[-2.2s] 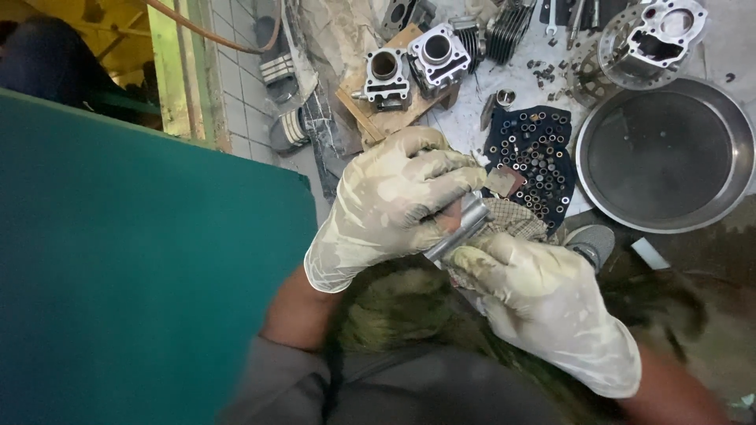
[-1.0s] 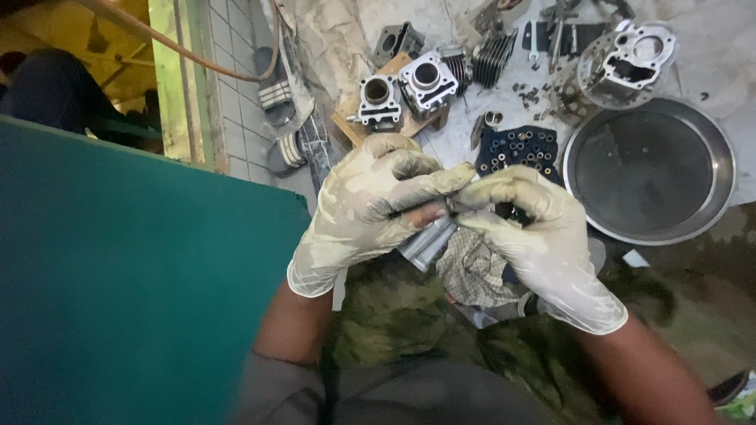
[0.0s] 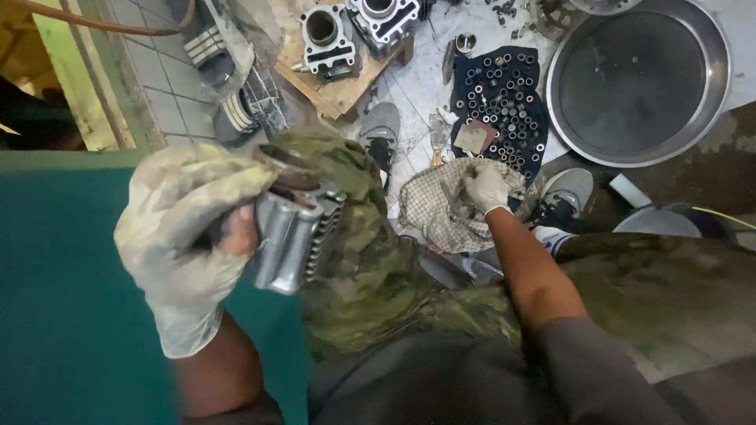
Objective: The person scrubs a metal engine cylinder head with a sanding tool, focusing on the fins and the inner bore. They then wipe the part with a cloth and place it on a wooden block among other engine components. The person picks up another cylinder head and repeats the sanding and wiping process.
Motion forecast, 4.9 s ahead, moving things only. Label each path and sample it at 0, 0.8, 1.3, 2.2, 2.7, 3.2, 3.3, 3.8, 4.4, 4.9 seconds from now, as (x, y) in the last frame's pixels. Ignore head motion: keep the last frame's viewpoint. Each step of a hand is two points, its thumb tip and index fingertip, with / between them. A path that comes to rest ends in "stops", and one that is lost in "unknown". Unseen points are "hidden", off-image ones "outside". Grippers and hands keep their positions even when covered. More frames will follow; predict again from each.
finned metal engine cylinder: (293, 222) (310, 189) (367, 243) (373, 232) (386, 239) (388, 238) (387, 239) (395, 225) (393, 218) (389, 216)
gray-tan sandpaper piece: (471, 138) (477, 114) (375, 226) hidden hidden hidden hidden hidden (168, 381) (226, 334)
left hand: (253, 203)/(261, 178) (273, 187)/(278, 175) (349, 200)/(368, 182) (355, 180)/(366, 165) (378, 196)/(400, 178) (379, 195)/(396, 173) (377, 189)/(397, 172) (371, 180)/(389, 156) (367, 176)/(382, 147) (366, 169)/(378, 143)
right hand: (465, 178)/(470, 170) (477, 143)/(468, 135) (489, 157)/(489, 183) (446, 233)/(427, 199) (421, 279)/(392, 264) (424, 277)/(405, 254) (426, 273)/(404, 252) (429, 267)/(420, 249) (435, 251)/(415, 225) (429, 234)/(419, 209)

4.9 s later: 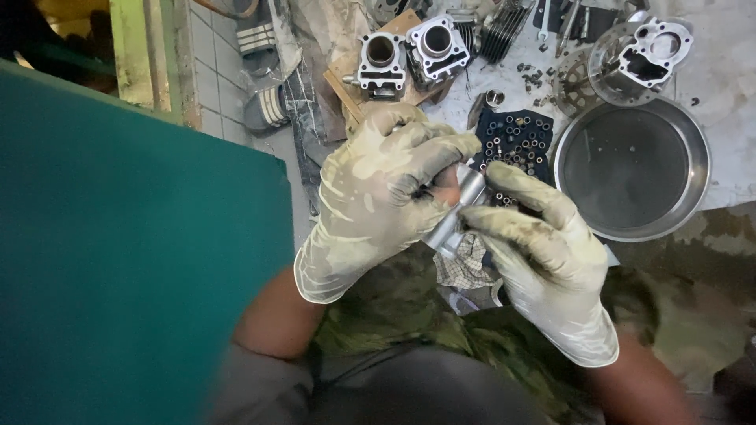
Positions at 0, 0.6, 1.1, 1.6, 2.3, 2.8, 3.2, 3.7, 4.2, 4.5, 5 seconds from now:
gray-tan sandpaper piece: (468, 217) (473, 225) (474, 227) (500, 221) (478, 222) (478, 229) (475, 230) (484, 229) (483, 215) (501, 189) (454, 225)
left hand: (442, 164)/(468, 142) (439, 163)/(467, 143) (438, 165)/(461, 145) (432, 163)/(461, 142) (467, 169)/(474, 143) (464, 168)/(486, 147) (449, 173)/(480, 150) (443, 164)/(469, 148) (453, 159)/(475, 144) (450, 163)/(471, 141) (439, 162)/(467, 147)
right hand: (486, 235)/(483, 210) (476, 241)/(487, 229) (471, 243)/(481, 230) (490, 232)/(506, 201) (480, 250)/(493, 209) (472, 254)/(483, 216) (472, 253)/(478, 221) (479, 249)/(501, 221) (482, 225)/(519, 219) (483, 212)/(512, 177) (461, 248)/(459, 223)

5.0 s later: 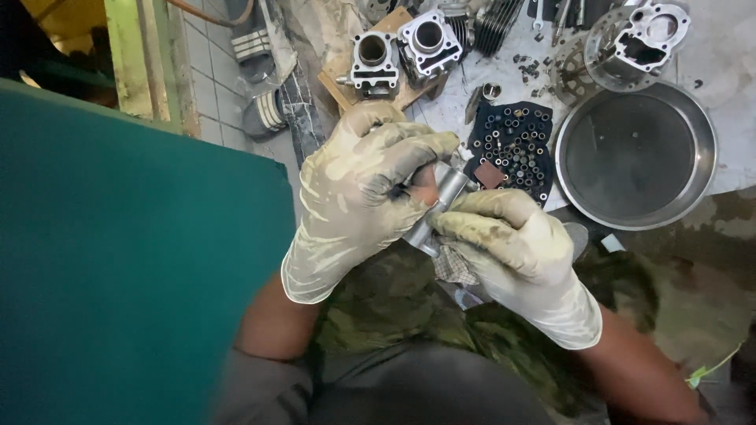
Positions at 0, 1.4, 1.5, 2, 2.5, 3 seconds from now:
finned metal engine cylinder: (436, 205) (430, 210) (438, 213) (426, 207) (413, 197) (415, 184)
gray-tan sandpaper piece: (442, 221) (514, 214) (477, 205) (452, 206) (447, 191) (423, 225)
left hand: (422, 158)/(448, 142) (414, 159)/(446, 147) (427, 162)/(453, 149) (415, 157)/(434, 145) (398, 145)/(426, 129) (406, 140)/(427, 121)
right hand: (450, 243)/(447, 218) (500, 250)/(483, 233) (478, 230)/(480, 223) (443, 229)/(458, 240) (433, 232)/(433, 205) (423, 234)/(426, 217)

